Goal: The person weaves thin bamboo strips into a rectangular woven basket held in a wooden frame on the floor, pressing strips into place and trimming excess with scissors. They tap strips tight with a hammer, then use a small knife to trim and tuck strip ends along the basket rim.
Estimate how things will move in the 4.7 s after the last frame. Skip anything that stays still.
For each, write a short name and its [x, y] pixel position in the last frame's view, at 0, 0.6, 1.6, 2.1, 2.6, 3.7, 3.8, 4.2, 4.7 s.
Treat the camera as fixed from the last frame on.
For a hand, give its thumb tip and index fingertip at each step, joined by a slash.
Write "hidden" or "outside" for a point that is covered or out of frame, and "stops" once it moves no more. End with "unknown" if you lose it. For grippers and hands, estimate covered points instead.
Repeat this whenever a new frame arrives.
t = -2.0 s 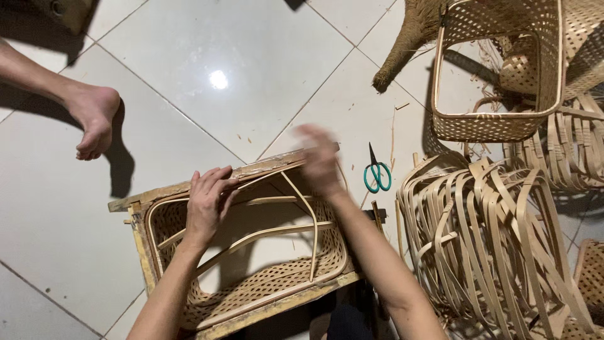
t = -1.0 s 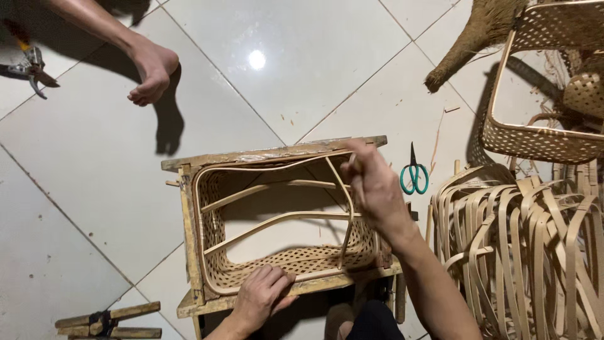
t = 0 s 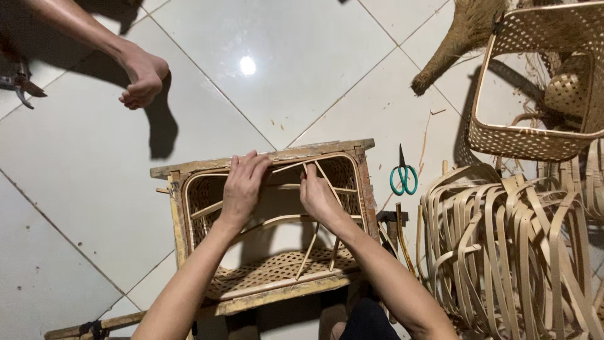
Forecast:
woven basket in wooden frame: [272, 227] [273, 226] [267, 227] [269, 232] [270, 228] [270, 229] [264, 233] [270, 234] [285, 222]
thin bamboo strip: [312, 238] [309, 236] [307, 212] stops
thin bamboo strip: hidden hidden hidden hidden [308, 245] [280, 256] [280, 248] [287, 218] [287, 218]
thin bamboo strip: hidden hidden hidden hidden hidden hidden hidden [385, 232] [425, 168]
left hand: [262, 172]/[270, 158] [272, 172]/[271, 164] [241, 178]/[250, 164] [252, 181]/[253, 170] [254, 174]/[253, 167] [242, 175]/[254, 162] [237, 179]/[252, 166] [208, 186]/[211, 180] [194, 186]/[192, 174]
right hand: [305, 179]/[306, 178] [292, 183]/[294, 179] [266, 168]/[266, 149] [396, 209]/[402, 201] [311, 172]/[304, 166] [272, 185]/[274, 173] [273, 192]/[273, 175] [389, 232]/[395, 225] [411, 170]/[408, 163]

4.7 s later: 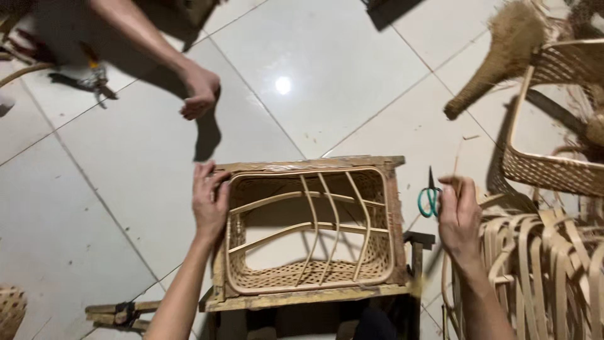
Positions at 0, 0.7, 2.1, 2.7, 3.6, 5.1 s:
hammer with wooden handle: [418, 248] [418, 248] [423, 248] [271, 206] [233, 165] [426, 247]
thin bamboo strip: [457, 189] [269, 246] [280, 224] stops
left hand: [230, 186]/[229, 174] [237, 177]/[238, 171] [226, 264]/[217, 245] [228, 261]/[216, 239] [229, 263]/[216, 241] [224, 275]/[218, 256]
right hand: [441, 189]/[438, 182] [266, 180]/[264, 182] [414, 257]/[429, 251] [302, 230]/[292, 208] [277, 185]/[256, 161] [430, 273]/[437, 248]

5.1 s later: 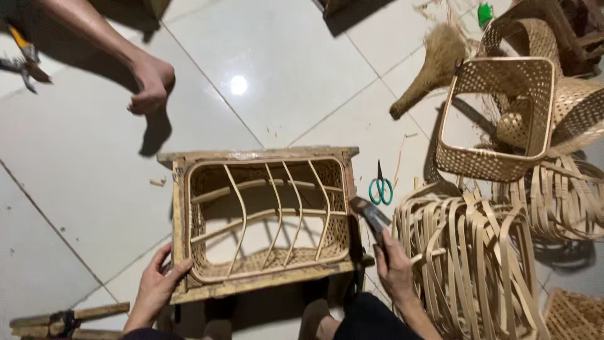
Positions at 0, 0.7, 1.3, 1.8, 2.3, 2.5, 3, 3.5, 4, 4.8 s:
woven basket in wooden frame: [266, 219] [269, 215] [263, 209] [269, 206] [273, 205] [273, 206] [292, 168] [275, 186] [279, 194] [279, 194]
hammer with wooden handle: [373, 219] [318, 285] [239, 283] [388, 195] [376, 197] [377, 198] [377, 198] [377, 198] [379, 197] [388, 180]
straight bamboo stick: hidden hidden hidden hidden hidden hidden hidden hidden [179, 310] [157, 324]
left hand: [188, 261]/[179, 244] [192, 259]/[180, 239] [193, 256]/[178, 237] [189, 236]/[178, 215] [182, 219]/[185, 202] [183, 214]/[185, 197] [166, 192]/[164, 176] [182, 208]/[184, 196] [144, 230]/[141, 222] [157, 301]/[158, 306]
right hand: [376, 244]/[381, 222] [344, 301]/[334, 274] [294, 276]/[265, 265] [379, 225]/[389, 215] [359, 211]/[365, 204] [345, 209]/[347, 202] [393, 199]/[395, 190] [354, 199]/[354, 190] [374, 203]/[376, 199] [392, 186]/[388, 184]

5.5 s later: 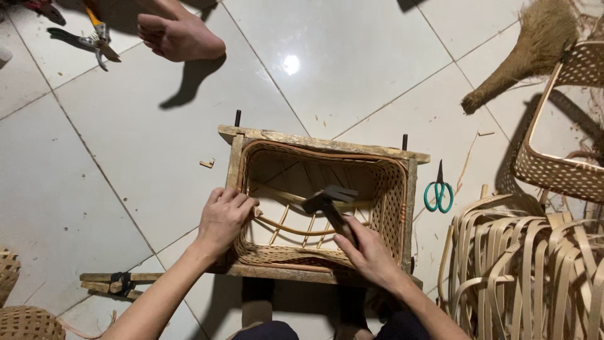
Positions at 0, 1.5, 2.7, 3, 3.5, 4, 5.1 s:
woven basket in wooden frame: [323, 208] [323, 208] [323, 208] [323, 208] [323, 208] [323, 208] [318, 185]
hammer with wooden handle: [332, 206] [275, 255] [307, 191] [308, 178] [293, 191] [444, 221] hidden
straight bamboo stick: [256, 212] [253, 237] [265, 175] [266, 168] [271, 166] [159, 251] hidden
left hand: [254, 210]/[254, 203] [242, 243]/[248, 236] [247, 172]/[257, 169] [260, 163]/[267, 159] [271, 164]/[272, 157] [168, 239]/[155, 240] [202, 195]/[201, 182]
right hand: [337, 238]/[340, 227] [299, 277]/[291, 246] [315, 218]/[318, 198] [318, 206]/[317, 183] [315, 210]/[312, 187] [435, 239]/[450, 232] [429, 231]/[430, 221]

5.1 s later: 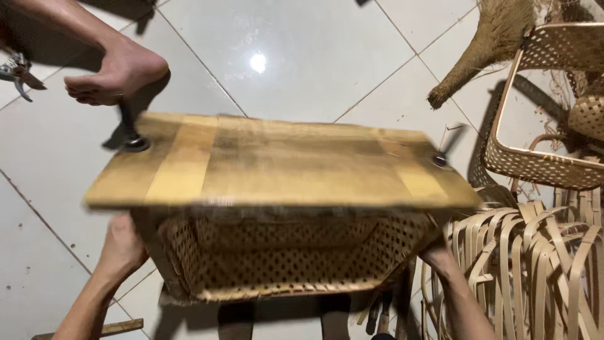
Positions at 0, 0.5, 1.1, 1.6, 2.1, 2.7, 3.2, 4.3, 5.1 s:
woven basket in wooden frame: [283, 208] [282, 217] [290, 208] [291, 208] [272, 228] [273, 232] [272, 230] [307, 234] [271, 244]
left hand: [161, 228]/[159, 213] [167, 230]/[165, 212] [186, 238]/[177, 219] [183, 235]/[175, 217] [180, 236]/[180, 219] [178, 209]/[173, 200] [183, 218]/[182, 208] [256, 233]/[256, 224] [163, 231]/[156, 212]
right hand: [409, 231]/[409, 220] [386, 223]/[388, 210] [411, 227]/[413, 217] [410, 222]/[413, 211] [382, 227]/[384, 214] [366, 220]/[369, 200] [385, 199]/[388, 185] [431, 226]/[414, 224] [424, 247]/[434, 229]

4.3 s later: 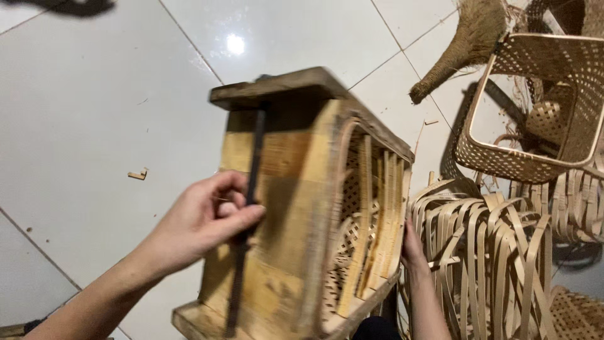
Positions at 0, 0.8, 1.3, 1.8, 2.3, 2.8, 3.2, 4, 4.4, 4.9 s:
woven basket in wooden frame: [307, 212] [252, 222] [262, 230] [270, 245] [280, 243] [267, 221] [274, 214] [275, 209] [273, 209] [272, 204]
wide curved bamboo strip: [288, 150] [288, 150] [288, 150] [288, 150] [288, 150] [288, 150] [288, 150] [240, 233] [444, 173] hidden
left hand: [256, 211]/[255, 203] [145, 212]/[138, 193] [146, 233]/[141, 228] [150, 253]/[147, 252] [162, 243]/[160, 251] [159, 217]/[165, 198] [160, 207]/[170, 190] [194, 178]/[162, 155] [196, 178]/[160, 156] [202, 182]/[161, 154]
right hand: [405, 213]/[388, 212] [397, 232]/[406, 216] [349, 289]/[352, 268] [347, 303]/[346, 283] [346, 288]/[344, 272] [352, 239]/[356, 227] [363, 226]/[363, 215] [241, 237]/[252, 242] [436, 181]/[421, 181] [379, 248]/[379, 242]

